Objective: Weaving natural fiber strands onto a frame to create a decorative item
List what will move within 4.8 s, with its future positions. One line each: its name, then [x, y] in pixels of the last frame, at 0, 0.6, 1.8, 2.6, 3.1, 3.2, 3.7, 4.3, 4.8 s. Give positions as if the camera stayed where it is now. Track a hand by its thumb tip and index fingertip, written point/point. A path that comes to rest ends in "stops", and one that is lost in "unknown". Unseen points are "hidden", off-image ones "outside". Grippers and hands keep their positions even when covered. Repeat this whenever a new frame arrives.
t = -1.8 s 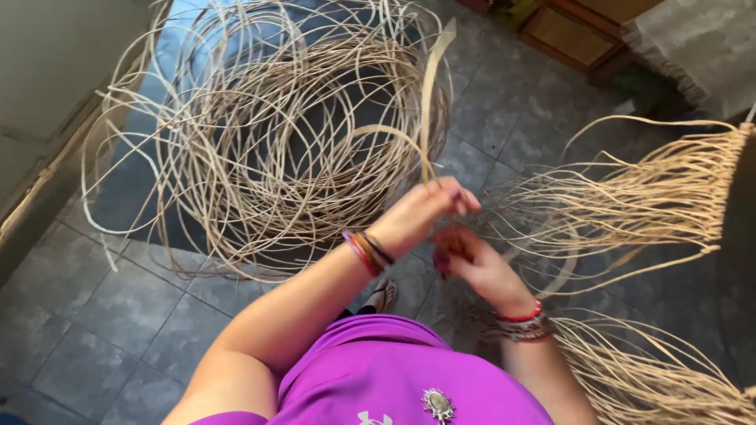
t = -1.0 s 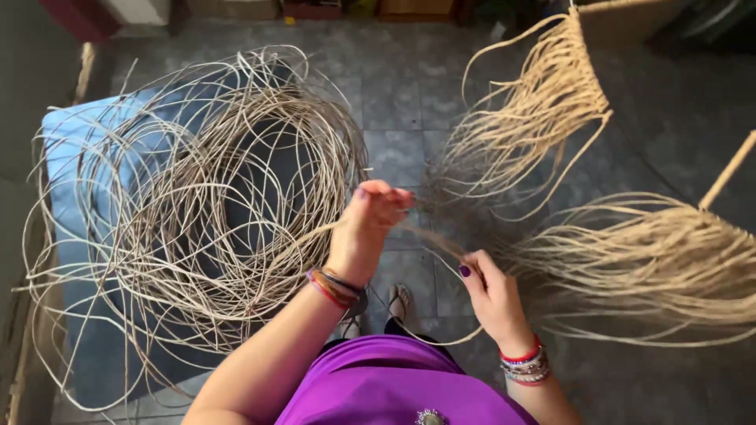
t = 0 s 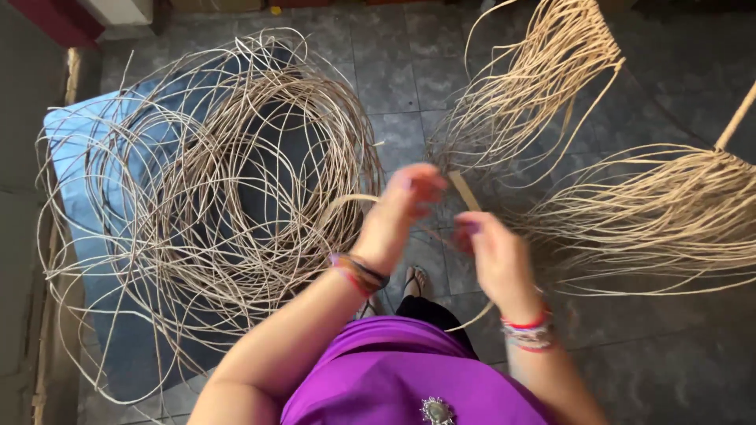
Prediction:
single pale fiber strand: [439, 240] [502, 247] [661, 200] [673, 186] [678, 192] [676, 182] [653, 166] [636, 176] [627, 148]
left hand: [403, 182]/[428, 173] [493, 204]/[523, 204] [674, 161]/[688, 175] [603, 173]/[602, 169] [623, 180]/[622, 178] [605, 156]/[604, 154] [589, 136]/[583, 139] [598, 169]/[600, 163] [586, 125]/[591, 127]
right hand: [479, 234]/[462, 223] [515, 253]/[501, 247] [657, 229]/[647, 225] [736, 232]/[721, 230] [729, 222]/[719, 216] [740, 224]/[730, 221] [709, 207]/[700, 205] [671, 198]/[663, 196] [679, 180]/[660, 176]

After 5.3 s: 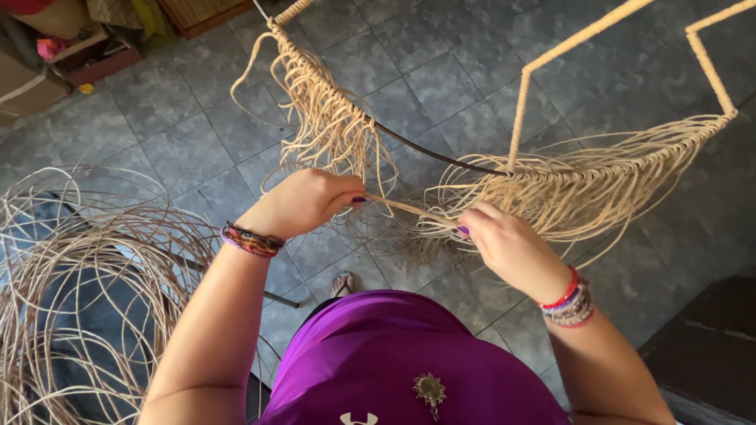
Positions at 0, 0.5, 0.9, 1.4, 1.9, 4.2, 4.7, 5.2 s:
single pale fiber strand: [408, 208] [445, 240] [407, 136] [436, 188] [450, 193] [437, 185] [441, 179] [443, 173]
left hand: [357, 198]/[366, 196] [379, 222]/[381, 180] [402, 188]/[410, 148] [434, 235]/[433, 242] [448, 165]/[445, 141] [343, 135]/[350, 123] [410, 153]/[415, 140] [411, 162]/[416, 157]
right hand: [471, 231]/[463, 232] [505, 193]/[490, 190] [435, 141]/[431, 137] [442, 206]/[423, 196] [467, 196]/[462, 186] [449, 201]/[434, 196] stops

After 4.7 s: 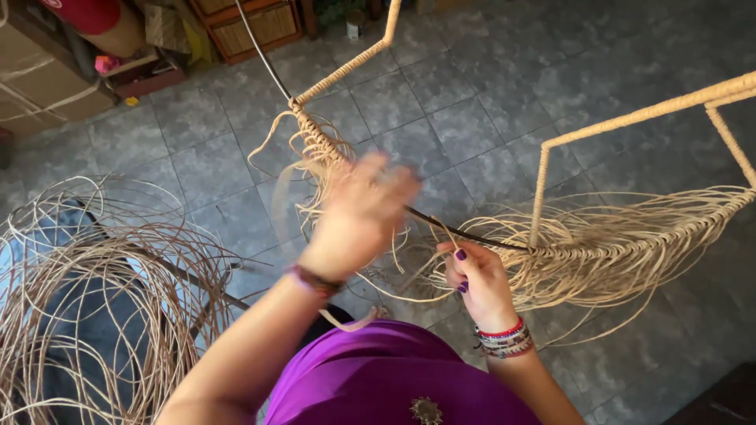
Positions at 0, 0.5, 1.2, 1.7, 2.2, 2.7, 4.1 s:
single pale fiber strand: [446, 234] [449, 228] [432, 240] [425, 226] [423, 223] [411, 219] [366, 258]
left hand: [416, 207]/[423, 195] [417, 215]/[422, 210] [426, 252]/[444, 234] [430, 150]/[418, 185] [409, 107]/[406, 146] [408, 165]/[405, 203] [397, 263]/[394, 269]
right hand: [457, 251]/[440, 245] [454, 256]/[439, 243] [448, 243]/[431, 242] [438, 255]/[430, 252] [427, 250]/[412, 254] [420, 255]/[405, 247] [405, 224]/[437, 242]

